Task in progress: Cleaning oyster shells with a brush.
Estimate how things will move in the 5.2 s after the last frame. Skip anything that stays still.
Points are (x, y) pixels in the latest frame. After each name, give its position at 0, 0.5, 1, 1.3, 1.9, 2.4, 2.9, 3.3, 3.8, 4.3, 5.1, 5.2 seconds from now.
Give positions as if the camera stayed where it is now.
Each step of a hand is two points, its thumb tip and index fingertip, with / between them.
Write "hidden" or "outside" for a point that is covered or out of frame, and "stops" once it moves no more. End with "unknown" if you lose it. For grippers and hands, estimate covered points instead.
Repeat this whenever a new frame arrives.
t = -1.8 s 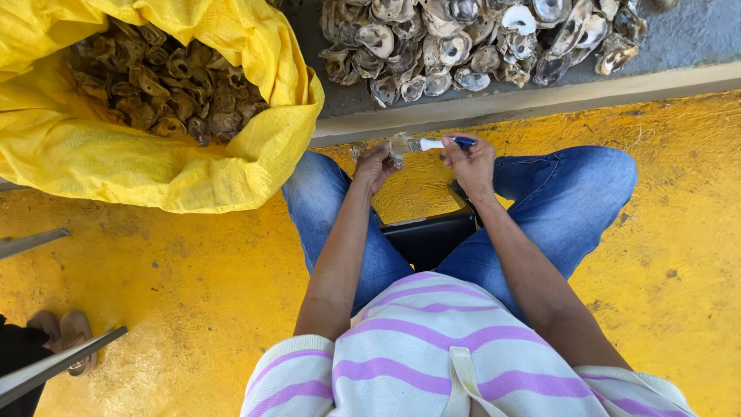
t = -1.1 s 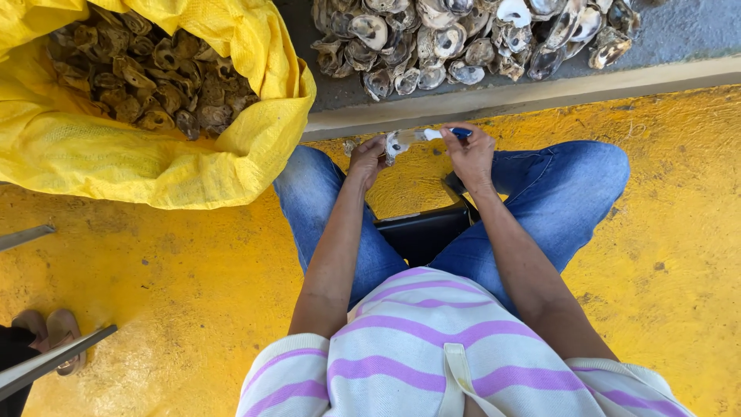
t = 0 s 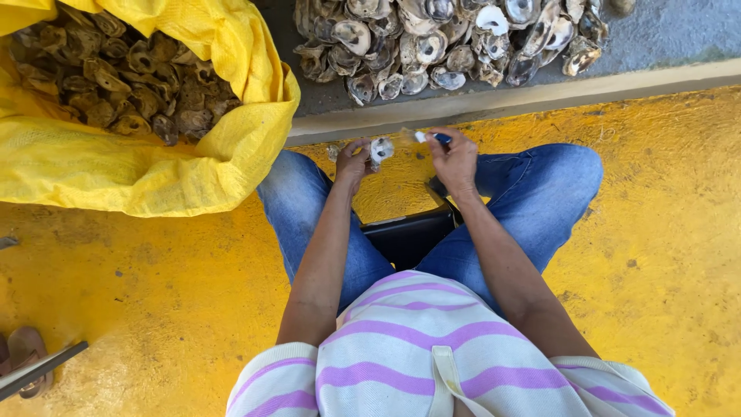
paintbrush with blue and white handle: (423, 137) (421, 134) (410, 141) (424, 141) (430, 134) (436, 127) (405, 146) (425, 137) (450, 136) (448, 135) (446, 133) (435, 140)
oyster shell: (381, 149) (374, 152) (369, 154) (367, 158) (383, 145) (380, 153) (377, 149) (379, 149) (381, 141) outside outside outside
left hand: (369, 143)/(371, 140) (367, 149)/(374, 144) (363, 154)/(373, 153) (362, 155)/(364, 151) (376, 145)/(373, 140) (371, 149)/(371, 142) (371, 150)/(368, 154) (371, 151)/(363, 154) (375, 137)/(367, 136) outside (546, 36)/(540, 40) (496, 72)/(496, 64)
right hand: (425, 138)/(429, 134) (434, 134)/(432, 131) (426, 136)/(424, 134) (427, 135)/(429, 133) (460, 123)/(455, 124) (456, 123)/(450, 125) (419, 140)/(421, 138) (427, 140)/(429, 137) (444, 132)/(449, 128) (445, 136)/(452, 134) (433, 134)/(443, 129) (434, 133)/(440, 127)

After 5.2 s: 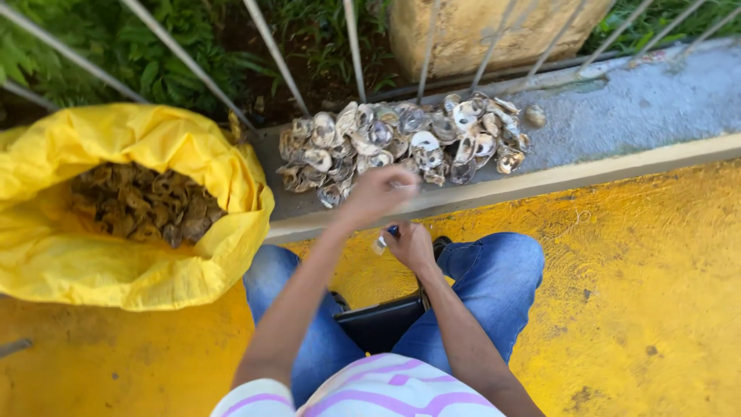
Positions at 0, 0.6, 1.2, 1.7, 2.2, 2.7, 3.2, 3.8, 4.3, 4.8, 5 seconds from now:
paintbrush with blue and white handle: (386, 239) (386, 251) (389, 254) (393, 215) (404, 211) (387, 220) (366, 237) (391, 223) (396, 215) (383, 222) (379, 220)
oyster shell: hidden hidden (142, 208) (342, 211) (347, 216) (352, 217) (350, 230) (355, 234) (345, 228) stops
left hand: (408, 188)/(410, 182) (203, 209)/(182, 196) (155, 209)/(143, 200) (336, 219)/(336, 206) (343, 224)/(343, 211) (346, 226)/(344, 213) (345, 222)/(351, 221) (345, 236)/(353, 221) (335, 232)/(344, 217) stops
right hand: (384, 233)/(389, 227) (381, 244)/(386, 240) (386, 250)/(390, 244) (415, 213)/(413, 209) (409, 209)/(411, 206) (401, 219)/(402, 216) (373, 238)/(374, 233) (406, 221)/(405, 217) (405, 215)/(405, 212) (398, 216)/(399, 213) (395, 215)/(396, 211)

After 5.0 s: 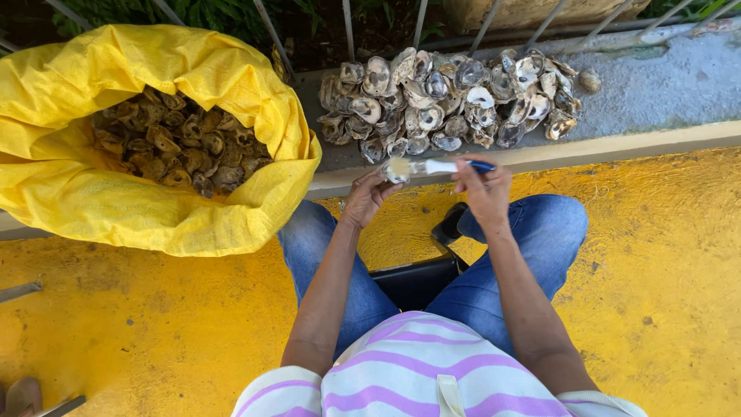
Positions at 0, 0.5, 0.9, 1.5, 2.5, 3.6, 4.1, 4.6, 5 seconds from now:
paintbrush with blue and white handle: (440, 167) (446, 163) (436, 165) (476, 159) (484, 157) (445, 184) (440, 189) (453, 183) (444, 173)
oyster shell: (395, 173) (388, 172) (384, 166) (412, 141) (533, 55) hidden hidden hidden hidden
oyster shell: hidden hidden hidden hidden hidden hidden hidden (320, 171) (396, 171)
left hand: (382, 174)/(392, 165) (376, 172)/(388, 163) (375, 170)/(385, 158) (406, 144)/(410, 134) (504, 86)/(518, 74) (223, 148)/(218, 145) (210, 150)/(205, 142) (302, 178)/(302, 183) (390, 175)/(387, 182)
right hand: (460, 162)/(459, 159) (453, 164)/(451, 159) (458, 161)/(454, 157) (490, 156)/(488, 154) (484, 153)/(483, 154) (452, 176)/(454, 174) (447, 181)/(450, 180) (465, 180)/(467, 178) (466, 170)/(462, 168)

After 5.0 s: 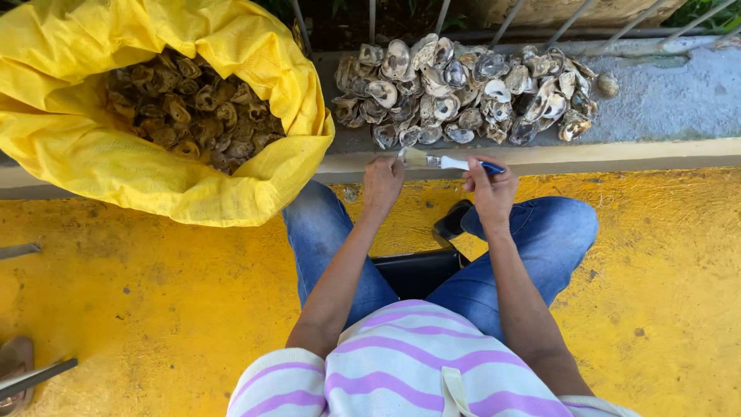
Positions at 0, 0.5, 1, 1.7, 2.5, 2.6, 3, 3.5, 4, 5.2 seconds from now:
paintbrush with blue and white handle: (454, 163) (445, 163) (456, 167) (466, 160) (451, 160) (467, 153) (459, 156) (469, 154) (458, 158) (539, 141)
oyster shell: (404, 158) (407, 165) (400, 160) (403, 149) (400, 152) (401, 152) (400, 153) (398, 152) (406, 154) (458, 136)
left hand: (398, 161)/(394, 168) (394, 165)/(390, 171) (393, 164)/(387, 171) (399, 153)/(401, 144) (401, 155)/(402, 139) (398, 156)/(401, 140) (398, 159)/(400, 136) (393, 155)/(395, 140) (404, 158)/(409, 142) (455, 144)/(451, 142)
right hand: (477, 162)/(474, 159) (468, 161)/(467, 157) (471, 165)/(472, 162) (487, 162)/(483, 158) (479, 161)/(476, 156) (473, 160)/(472, 155) (473, 156)/(472, 152) (474, 157)/(473, 152) (478, 160)/(476, 155) (576, 148)/(565, 144)

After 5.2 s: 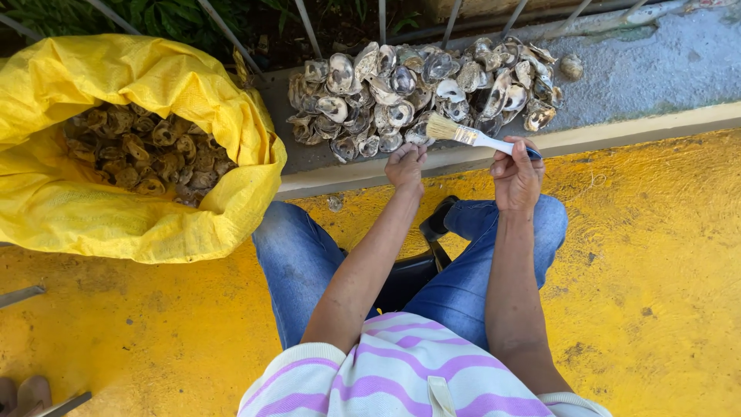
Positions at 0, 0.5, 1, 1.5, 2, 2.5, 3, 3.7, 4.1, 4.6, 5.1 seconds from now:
paintbrush with blue and white handle: (484, 140) (476, 143) (464, 143) (472, 153) (416, 182) (406, 187) (400, 187) (384, 199) (389, 192) (384, 196) (377, 199)
oyster shell: hidden hidden hidden hidden (339, 170) (378, 182) (377, 200) (358, 200) (359, 208) (357, 207) (359, 202)
left hand: (415, 146)/(412, 145) (414, 157)/(413, 143) (164, 147)/(164, 150) (168, 142)/(166, 144) (346, 189)/(343, 181) (391, 196)/(381, 194) (370, 204)/(366, 190) (360, 213)/(354, 203) (362, 214)/(360, 210) (359, 215)/(359, 207) (359, 212)/(357, 205)
right hand: (520, 143)/(511, 140) (510, 145)/(500, 141) (499, 143)/(490, 141) (501, 150)/(493, 149) (438, 172)/(434, 171) (415, 180)/(412, 180) (409, 179)/(409, 180) (399, 188)/(399, 187) (397, 187)/(397, 186) stops

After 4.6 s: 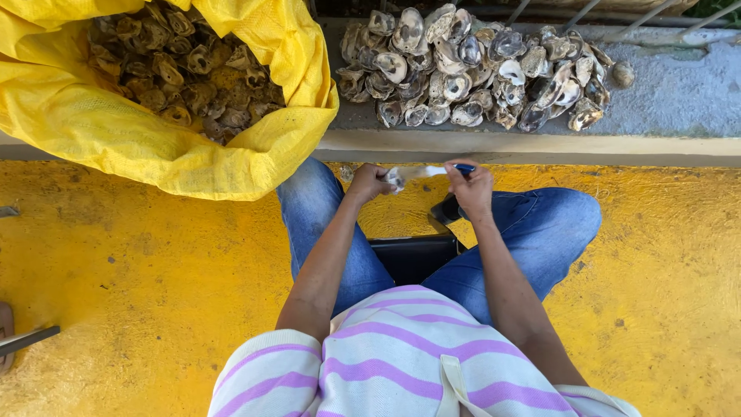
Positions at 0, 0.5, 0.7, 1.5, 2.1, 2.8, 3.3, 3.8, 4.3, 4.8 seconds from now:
paintbrush with blue and white handle: (434, 170) (427, 172) (431, 167) (444, 166) (443, 165) (427, 166) (439, 161) (422, 173) (416, 176) (424, 167)
oyster shell: (394, 180) (396, 174) (395, 178) (393, 173) (386, 168) (379, 166) (387, 170) (387, 175) (380, 165) (380, 159)
left hand: (395, 188)/(394, 179) (394, 185)/(393, 177) (394, 186)/(393, 178) (390, 182)/(389, 165) (387, 168)/(387, 170) (373, 161)/(378, 167) (378, 163)/(383, 170) (385, 167)/(382, 175) (379, 161)/(376, 168) (372, 156)/(378, 160)
right hand: (448, 167)/(446, 166) (446, 166)/(444, 164) (447, 166)/(445, 164) (454, 163)/(453, 162) (462, 162)/(457, 163) (448, 165)/(444, 162) (450, 162)/(448, 159) (434, 172)/(434, 168) (426, 180)/(427, 174) (433, 173)/(433, 168)

